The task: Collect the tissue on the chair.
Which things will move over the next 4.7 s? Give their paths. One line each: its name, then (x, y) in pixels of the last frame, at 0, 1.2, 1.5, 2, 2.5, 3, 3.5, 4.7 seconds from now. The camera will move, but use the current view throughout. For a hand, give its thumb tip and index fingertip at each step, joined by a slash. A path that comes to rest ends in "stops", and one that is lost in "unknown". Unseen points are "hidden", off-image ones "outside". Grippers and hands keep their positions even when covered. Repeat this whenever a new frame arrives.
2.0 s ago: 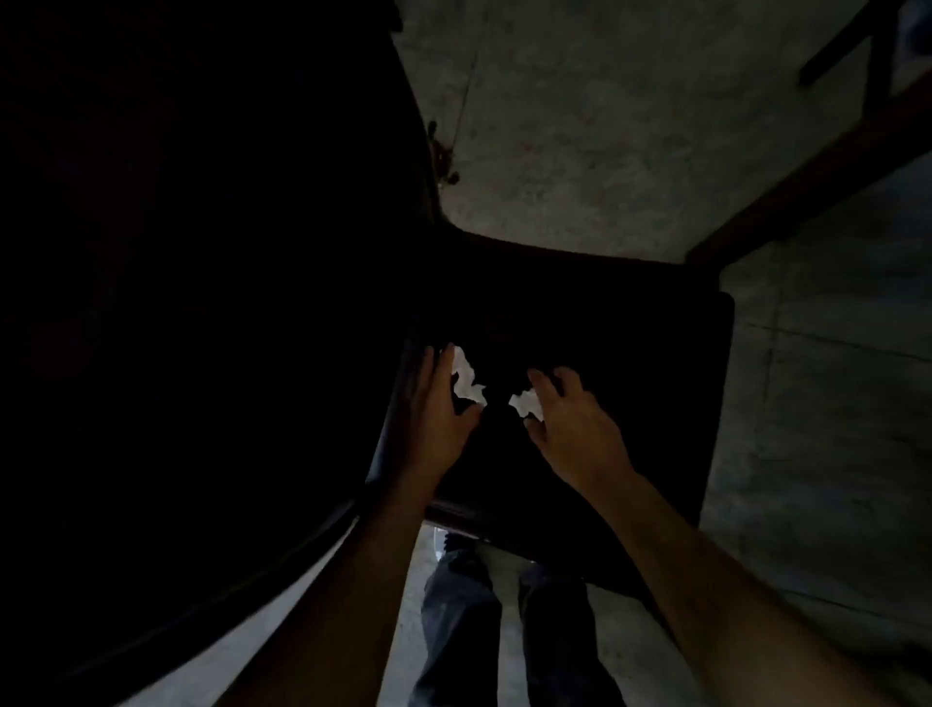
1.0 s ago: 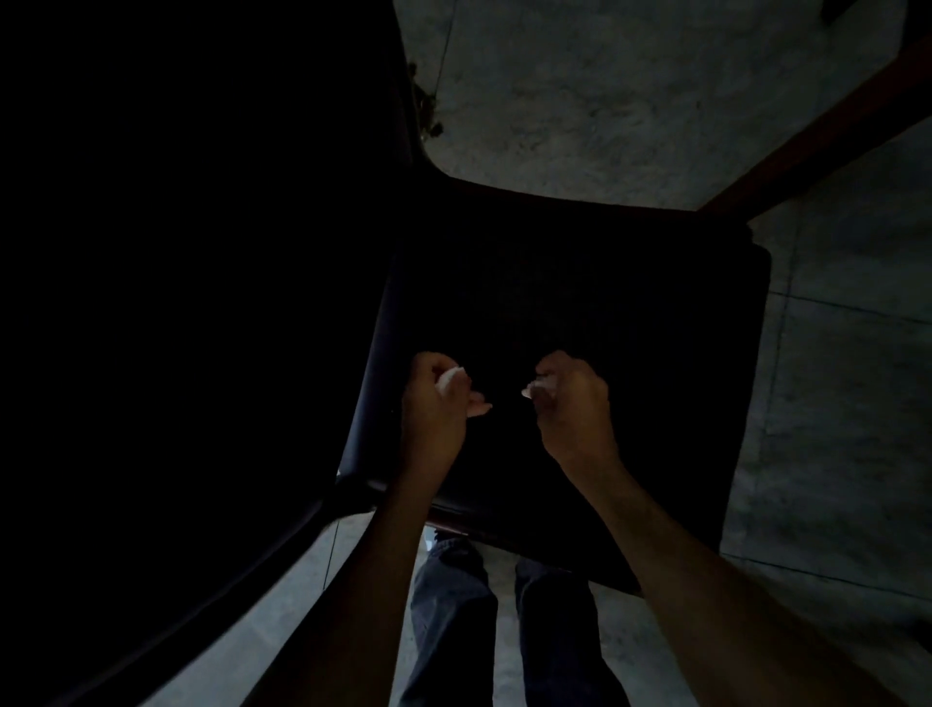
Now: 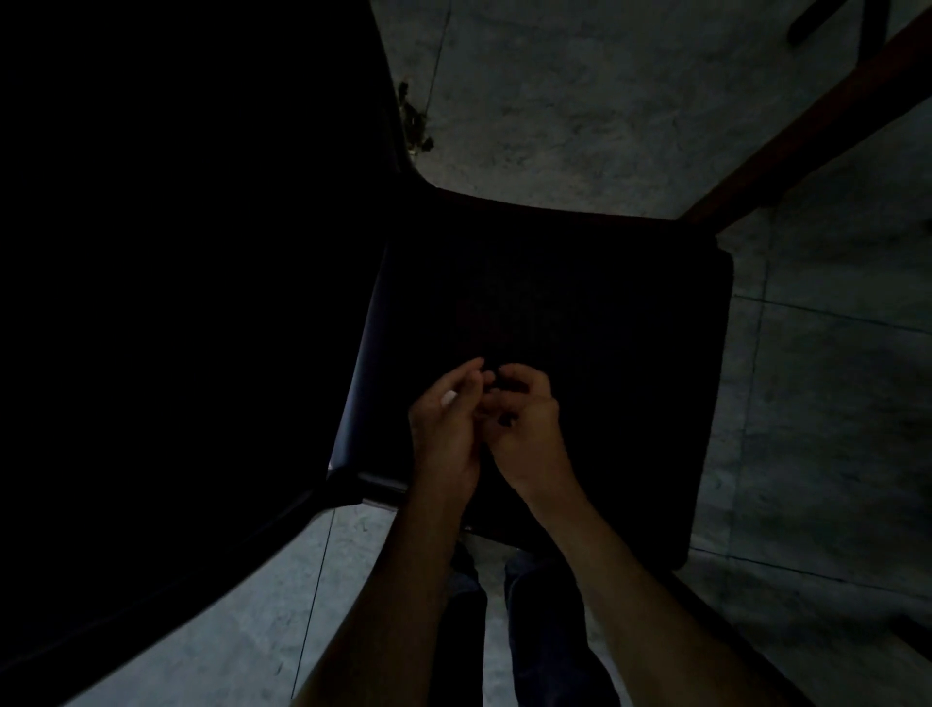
crumpled white tissue wad: (449, 396) hidden hidden hidden hidden hidden hidden outside

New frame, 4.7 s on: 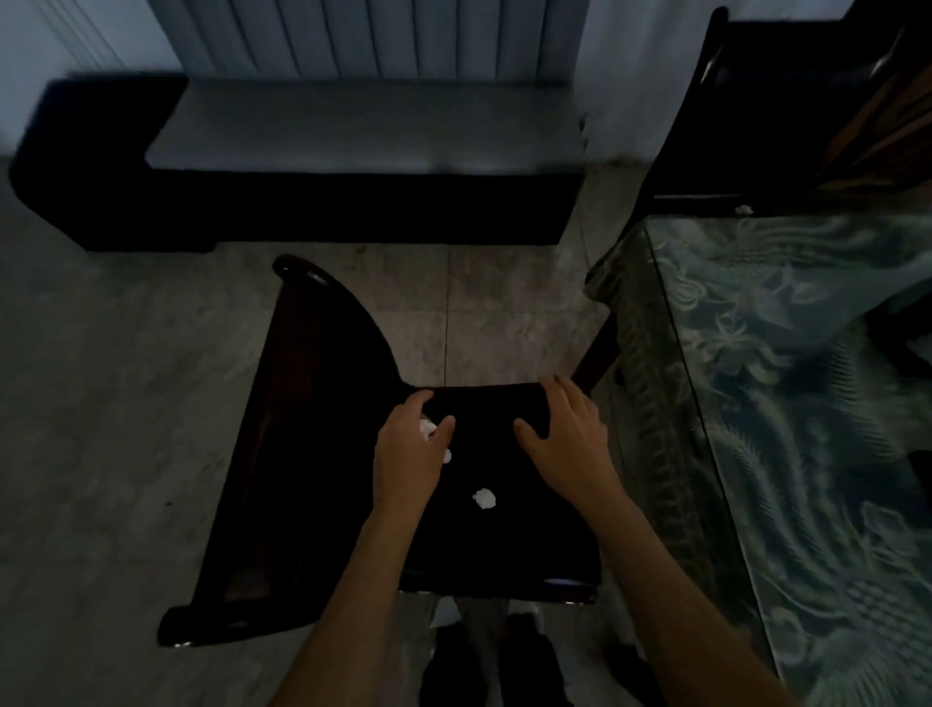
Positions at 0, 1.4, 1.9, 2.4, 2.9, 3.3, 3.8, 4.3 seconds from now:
crumpled white tissue wad: (427, 429) (430, 499) (441, 502) (430, 504) (425, 505) (430, 501) (436, 497) (438, 479)
small crumpled white tissue: (485, 499) (482, 491) (447, 490) hidden hidden hidden hidden hidden
left hand: (449, 412)/(429, 391) (444, 490)/(438, 482) (437, 483)/(443, 469) (421, 481)/(426, 475) (415, 484)/(415, 475) (421, 477)/(421, 472) (425, 470)/(435, 465) (446, 462)/(453, 460)
right hand: (516, 417)/(546, 375) (479, 490)/(480, 490) (450, 487)/(452, 493) (442, 487)/(434, 483) (438, 466)/(438, 461) (451, 464)/(454, 462) (433, 483)/(427, 485) (472, 483)/(462, 471)

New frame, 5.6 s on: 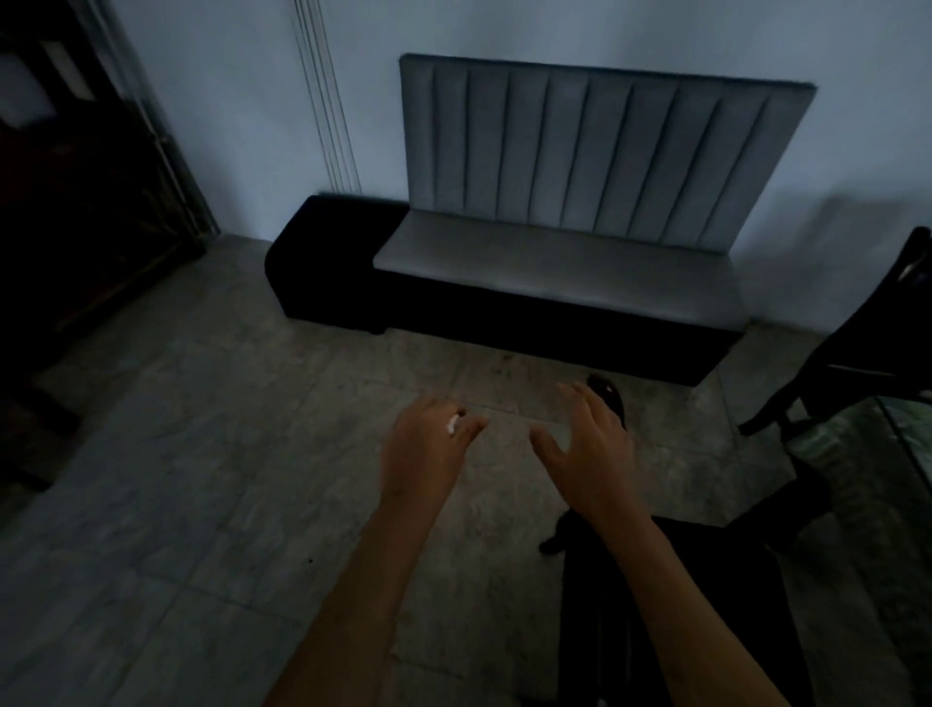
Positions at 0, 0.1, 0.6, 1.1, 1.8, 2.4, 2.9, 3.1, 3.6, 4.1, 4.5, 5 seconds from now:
crumpled white tissue wad: (453, 424) (433, 406) (464, 281) (579, 214) (770, 207) outside outside outside (914, 383) (894, 395) (910, 390) (904, 377)
small crumpled white tissue: hidden hidden hidden (900, 428) (900, 428) (900, 428) (900, 428) (900, 428) (900, 428) (916, 411) (921, 390) hidden
left hand: (479, 416)/(464, 428) (459, 398)/(446, 405) (484, 278)/(469, 286) (598, 211)/(586, 217) (784, 211)/(776, 210) outside outside outside (926, 394)/(926, 393) (906, 394)/(910, 397) (926, 391)/(930, 395) (913, 386)/(921, 384)
right hand: (533, 427)/(562, 385) (509, 410)/(541, 372) (515, 294)/(550, 276) (611, 241)/(644, 231) (789, 236)/(835, 238) outside outside outside (911, 414)/(927, 428) (922, 412)/(919, 414) (921, 391)/(922, 392) outside

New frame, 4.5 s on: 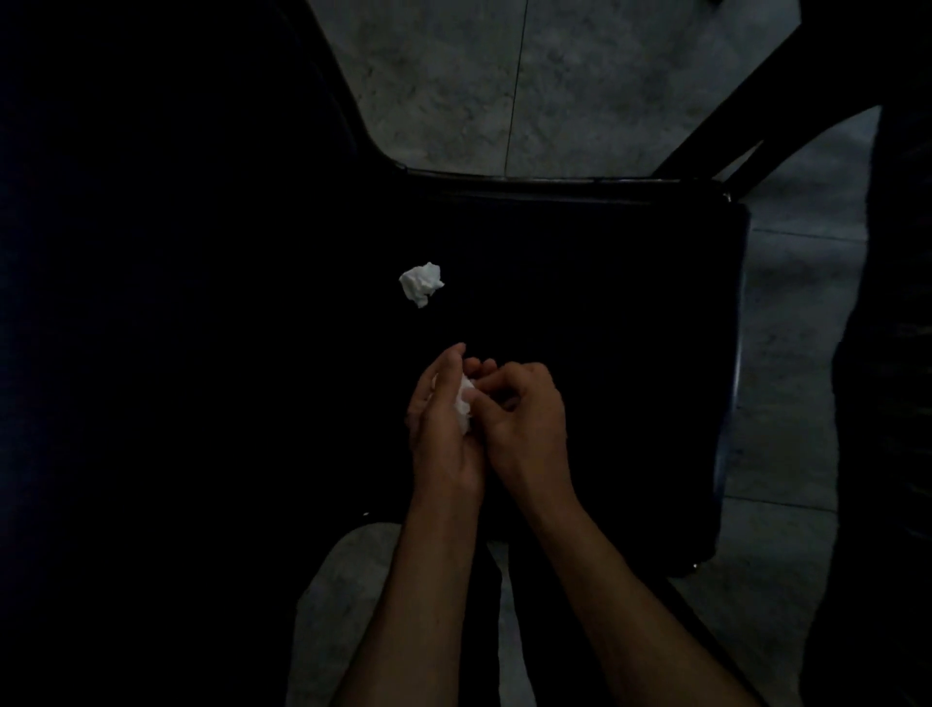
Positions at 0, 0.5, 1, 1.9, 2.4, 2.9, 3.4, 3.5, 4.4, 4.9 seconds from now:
crumpled white tissue wad: (462, 410) (389, 357) (408, 381) (458, 377) (457, 400) (448, 378) hidden hidden hidden hidden
left hand: (458, 358)/(466, 349) (412, 335)/(411, 324) (392, 332)/(414, 341) (444, 345)/(472, 352) (499, 371)/(493, 372) (487, 359)/(487, 340) unknown
right hand: (468, 390)/(475, 392) (460, 310)/(450, 285) (426, 304)/(427, 289) (459, 379)/(461, 389) (482, 401)/(482, 391) (539, 420)/(534, 391) unknown

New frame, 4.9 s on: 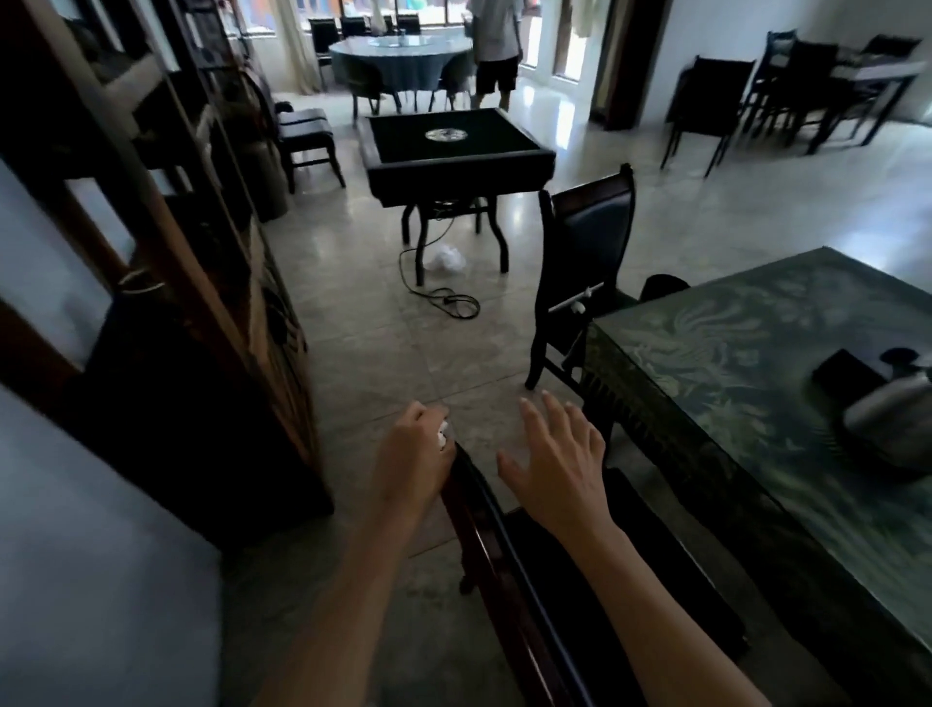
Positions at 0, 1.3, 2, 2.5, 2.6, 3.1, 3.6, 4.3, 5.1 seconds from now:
crumpled white tissue wad: (443, 434) (461, 219) (567, 182) (632, 182) (639, 183) (625, 221) (586, 270) (570, 301) (583, 293)
left hand: (446, 436)/(446, 413) (463, 221)/(470, 211) (570, 184)/(577, 175) (636, 184)/(642, 175) (644, 184)/(650, 175) (633, 221)/(635, 217) (594, 274)/(597, 267) (576, 297)/(574, 300) (592, 289)/(592, 294)
right hand: (501, 454)/(527, 402) (488, 237)/(521, 226) (588, 195)/(617, 190) (656, 195)/(682, 191) (663, 197)/(689, 192) (652, 231)/(672, 233) (599, 287)/(614, 285) (583, 306)/(583, 307) (590, 297)/(589, 297)

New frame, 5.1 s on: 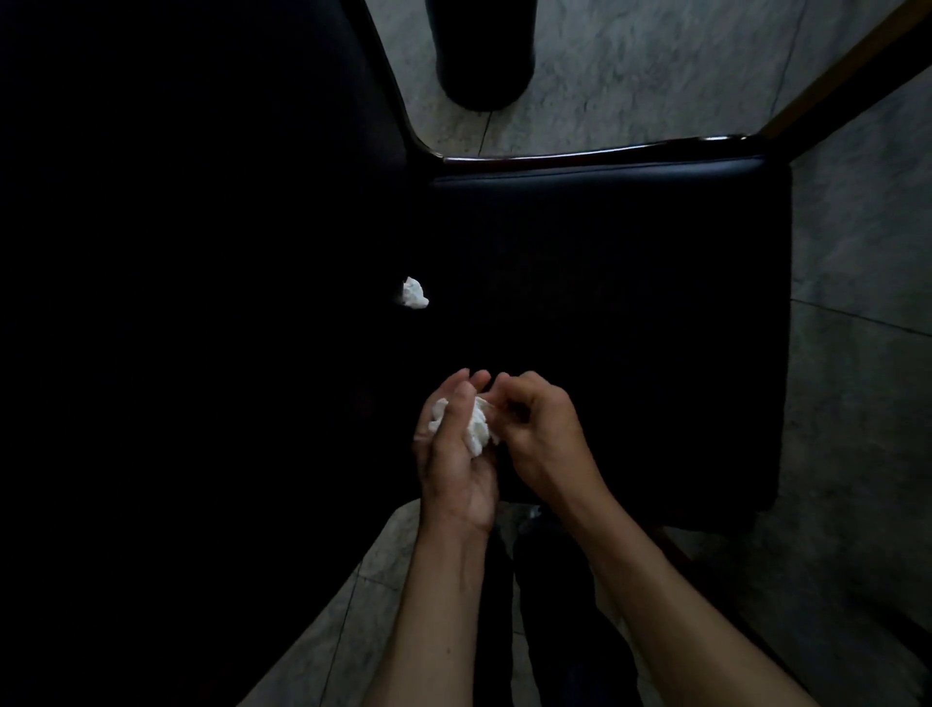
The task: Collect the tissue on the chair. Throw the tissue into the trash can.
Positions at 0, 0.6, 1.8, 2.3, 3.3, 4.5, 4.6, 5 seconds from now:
crumpled white tissue wad: (460, 426) (445, 365) (461, 359) (425, 274) hidden hidden outside outside
small crumpled white tissue: (414, 294) (414, 294) (534, 303) (652, 241) hidden hidden outside outside
left hand: (471, 385)/(472, 372) (468, 349)/(470, 345) (481, 349)/(483, 343) (493, 248)/(495, 230) unknown
right hand: (482, 406)/(483, 413) (509, 349)/(499, 317) (517, 303)/(500, 288) (624, 231)/(583, 141) unknown

